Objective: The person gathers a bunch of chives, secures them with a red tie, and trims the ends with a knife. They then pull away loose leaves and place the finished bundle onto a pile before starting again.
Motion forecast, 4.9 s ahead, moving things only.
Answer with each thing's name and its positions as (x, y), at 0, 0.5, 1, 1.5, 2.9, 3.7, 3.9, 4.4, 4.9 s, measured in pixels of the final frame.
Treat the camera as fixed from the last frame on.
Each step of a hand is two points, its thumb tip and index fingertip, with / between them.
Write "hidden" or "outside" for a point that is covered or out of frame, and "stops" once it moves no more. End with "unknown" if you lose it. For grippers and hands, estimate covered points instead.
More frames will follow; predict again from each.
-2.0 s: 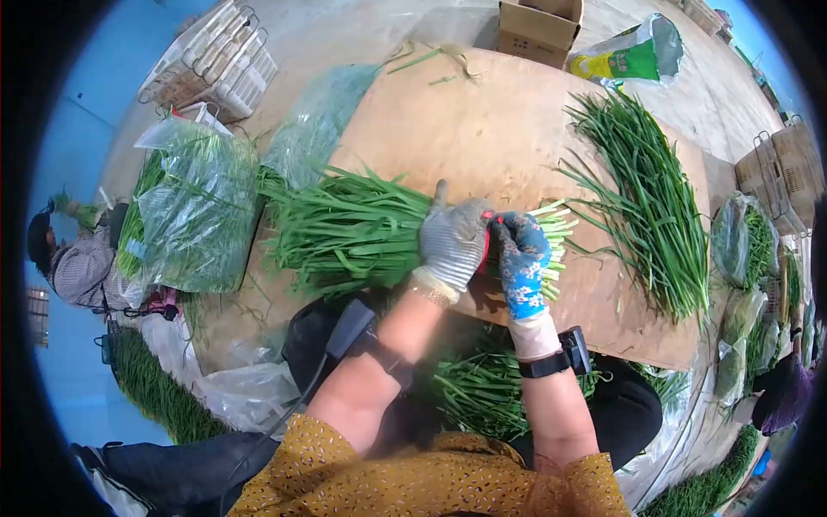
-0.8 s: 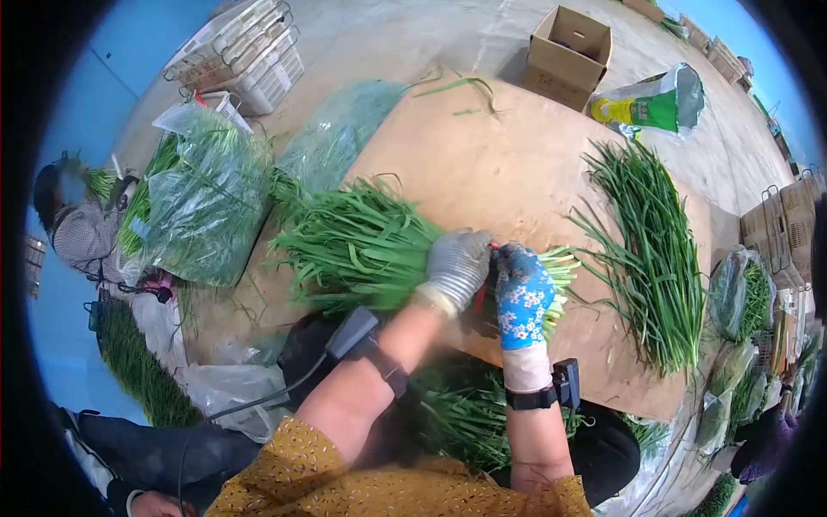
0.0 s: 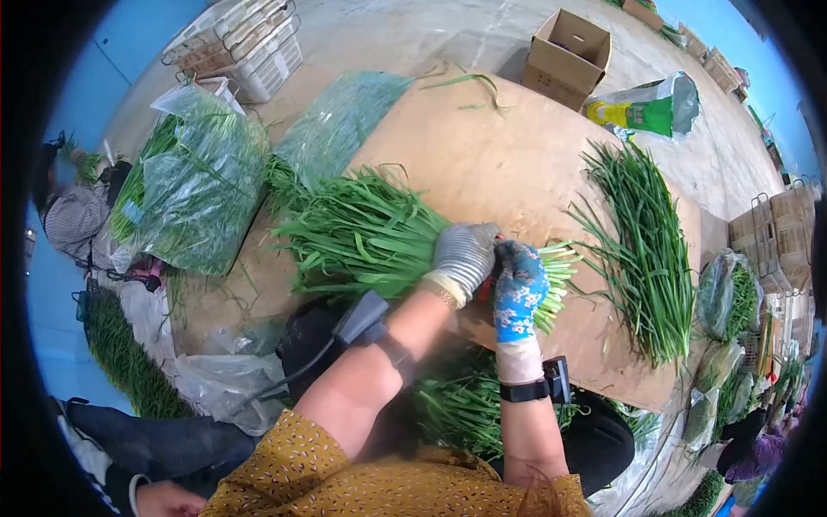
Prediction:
large bundle of chives: (411, 248) (416, 246) (421, 241) (422, 265) (408, 254) (400, 258) (404, 259) (410, 252) (402, 257)
red tie: (490, 271) (494, 269) hidden hidden (484, 295) (488, 286) stops
left hand: (495, 237)/(491, 241) (501, 240)/(493, 246) (508, 252)/(507, 252) (529, 279)/(520, 278) (526, 300)/(522, 295) (493, 261)/(501, 240) (476, 287)/(492, 278) (490, 255)/(485, 253) (477, 279)/(487, 264)
right hand: (507, 253)/(504, 245) (504, 279)/(498, 271) (480, 288)/(481, 286) (468, 315)/(468, 298) (498, 262)/(499, 255) (523, 289)/(526, 274) (515, 260)/(520, 249) (514, 270)/(515, 276) (514, 259)/(516, 254)

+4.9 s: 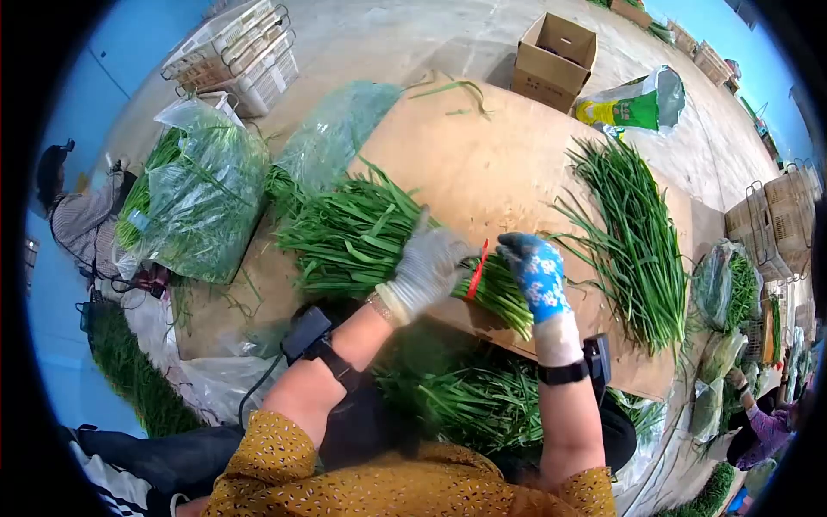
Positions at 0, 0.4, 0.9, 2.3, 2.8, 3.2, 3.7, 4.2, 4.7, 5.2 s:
large bundle of chives: (394, 249) (397, 248) (391, 245) (674, 206) (551, 414) (524, 260) (648, 303) (554, 371) (502, 272) (513, 281)
red tie: (477, 274) (474, 277) (473, 280) (708, 130) (478, 467) (535, 433) (519, 444) (497, 459) (475, 388) (480, 385)
left hand: (465, 268)/(474, 253) (480, 254)/(468, 252) (452, 274)/(457, 225) (545, 356)/(501, 230) (478, 453)/(557, 431) (534, 428)/(566, 386) (520, 332)/(567, 262) (490, 447)/(580, 407) (460, 343)/(489, 332) (480, 363)/(510, 342)
right hand: (499, 249)/(502, 244) (491, 247)/(495, 245) (493, 269)/(466, 240) (735, 159)/(749, 134) (513, 481)/(512, 473) (576, 372)/(569, 377) (675, 196)/(672, 196) (514, 441)/(519, 425) (516, 361)/(507, 358) (501, 367)/(497, 360)

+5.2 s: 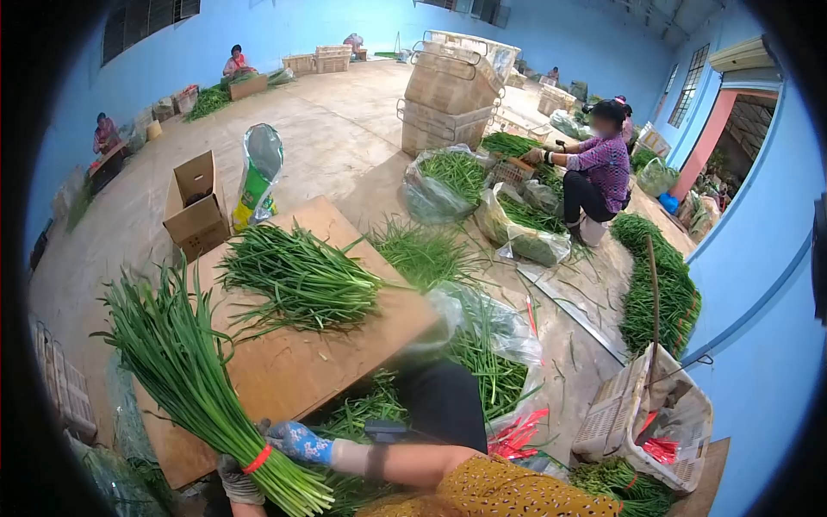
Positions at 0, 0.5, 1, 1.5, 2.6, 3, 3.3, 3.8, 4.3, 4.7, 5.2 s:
large bundle of chives: (204, 398) (249, 406) (247, 413) (250, 415) (257, 418) (263, 421) (271, 413) (384, 337) (604, 354) (708, 444) (683, 492)
red tie: (258, 460) (276, 437) (284, 450) (299, 459) hidden hidden hidden (402, 460) (567, 405) (689, 445) (672, 487)
left hand: (229, 450)/(241, 426) (254, 430)/(272, 423) (283, 454)/(278, 437) (289, 463)/(297, 452) (298, 470)/(312, 465) (306, 474)/(317, 467) (314, 470)/(320, 455) (402, 452)/(381, 411) (433, 420)/(421, 388) (381, 410)/(378, 394) (359, 391)/(358, 381)
right hand: (264, 441)/(268, 439) (287, 435)/(277, 446) (305, 434)/(301, 433) (290, 436)/(293, 417) (285, 452)/(298, 432) (290, 466)/(304, 437) (301, 459)/(305, 421) (401, 448)/(388, 405) (588, 398)/(580, 387) (699, 447)/(695, 441) (679, 490)/(678, 486)

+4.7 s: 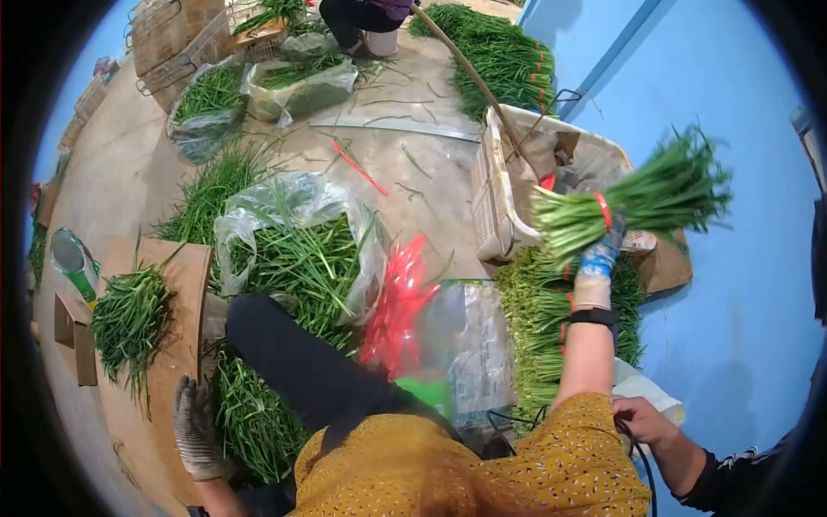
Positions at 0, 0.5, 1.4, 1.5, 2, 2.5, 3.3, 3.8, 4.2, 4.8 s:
large bundle of chives: (633, 203) (639, 262) (591, 262) (588, 262) (579, 262) (571, 273) hidden hidden hidden hidden
red tie: (603, 211) (620, 259) (584, 255) (581, 253) hidden hidden hidden hidden hidden hidden
small handful of chive stalks: hidden hidden hidden hidden hidden hidden hidden (141, 355) (144, 379) (156, 381)
left hand: (183, 396)/(186, 378) (176, 387)/(182, 374) (202, 375)/(207, 365) (210, 374)/(212, 365) (215, 372)/(221, 363) (213, 386)/(217, 378) (175, 421)/(176, 411) (158, 399)/(165, 388) (160, 389)/(167, 385) (172, 410)/(179, 405)
right hand: (619, 210)/(611, 202) (632, 262)/(628, 255) (590, 252)/(576, 252) (582, 252)/(574, 253) (562, 251)/(565, 246) (572, 244)/(571, 238) (132, 317)/(125, 309) (162, 350)/(162, 345) (179, 402)/(176, 396) (183, 362)/(186, 354)

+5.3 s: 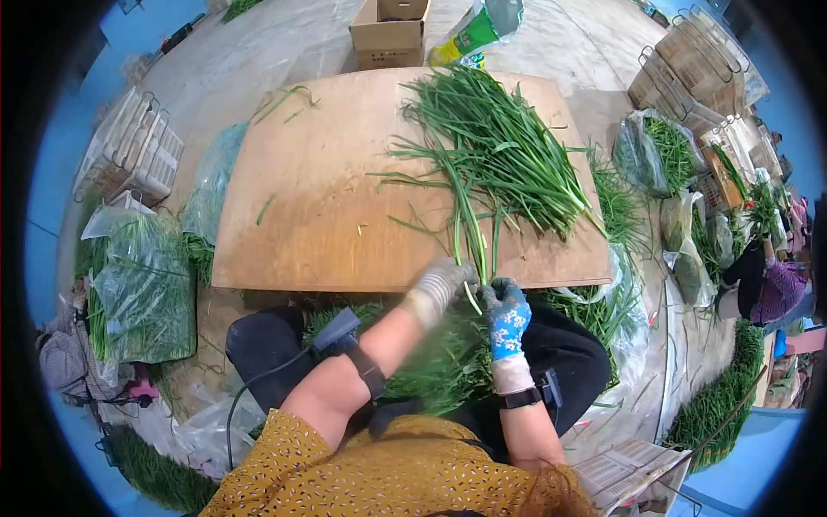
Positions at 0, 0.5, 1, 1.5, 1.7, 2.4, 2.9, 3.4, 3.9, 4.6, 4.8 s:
small handful of chive stalks: (470, 230) (454, 242) (355, 228) (377, 206) (418, 206) (322, 202) (410, 192) (435, 223) (384, 226) (292, 191) (272, 178)
left hand: (476, 269)/(476, 275) (471, 273)/(468, 284) (391, 267)/(401, 268) (414, 242)/(420, 244) (448, 243)/(449, 249) (358, 216)/(366, 217) (444, 225)/(451, 228) (456, 254)/(448, 274) (400, 255)/(408, 260) (301, 223)/(309, 223) (271, 231)/(271, 234)
right hand: (485, 288)/(498, 285) (477, 304)/(477, 300) (442, 339)/(454, 317) (502, 227)/(510, 223) (477, 264)/(482, 260) (505, 260)/(513, 253) (528, 213)/(538, 220) (447, 295)/(447, 294) (433, 377)/(439, 369) (455, 253)/(463, 242) (456, 241)/(461, 220)

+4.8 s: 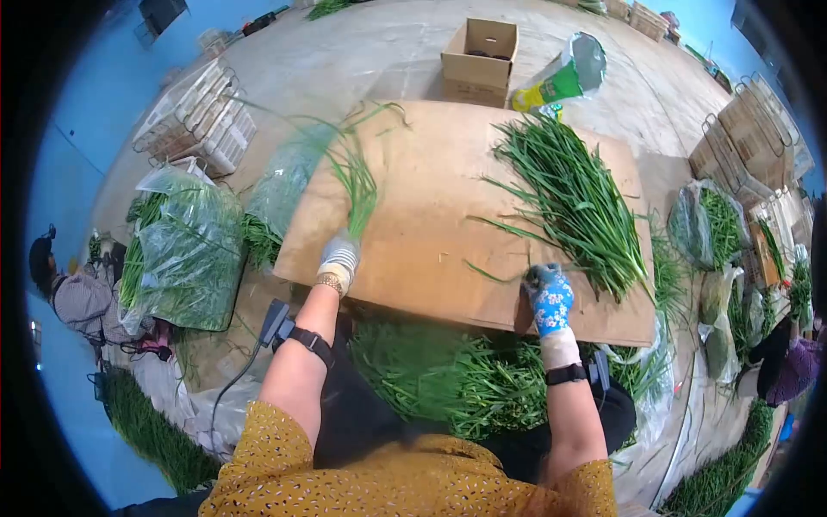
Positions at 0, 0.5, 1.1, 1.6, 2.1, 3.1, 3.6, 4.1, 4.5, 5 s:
loose pile of chives: (572, 200) (572, 198) (551, 234) (555, 253) (550, 256) (631, 235) (604, 243) stops
small handful of chive stalks: (358, 187) (372, 203) (365, 219) stops
untied bunch of chives: hidden hidden hidden hidden hidden (487, 243) (510, 210) (500, 294) (579, 255) (484, 210)
left hand: (351, 238)/(349, 240) (351, 263)/(330, 239) (556, 315)/(557, 310) (543, 336)/(547, 331) (532, 343)/(536, 340) (442, 308)/(453, 312) (483, 309)/(503, 309) (493, 410)/(494, 416) (456, 297)/(442, 263) (478, 290)/(502, 242)
right hand: (527, 286)/(535, 268) (608, 266)/(649, 235) (544, 336)/(569, 308) (569, 343)/(564, 331) (561, 346)/(559, 336) (635, 295)/(625, 292) (607, 323)/(630, 310) (495, 360)/(481, 353) (566, 356)/(551, 336) (474, 335)/(477, 301)

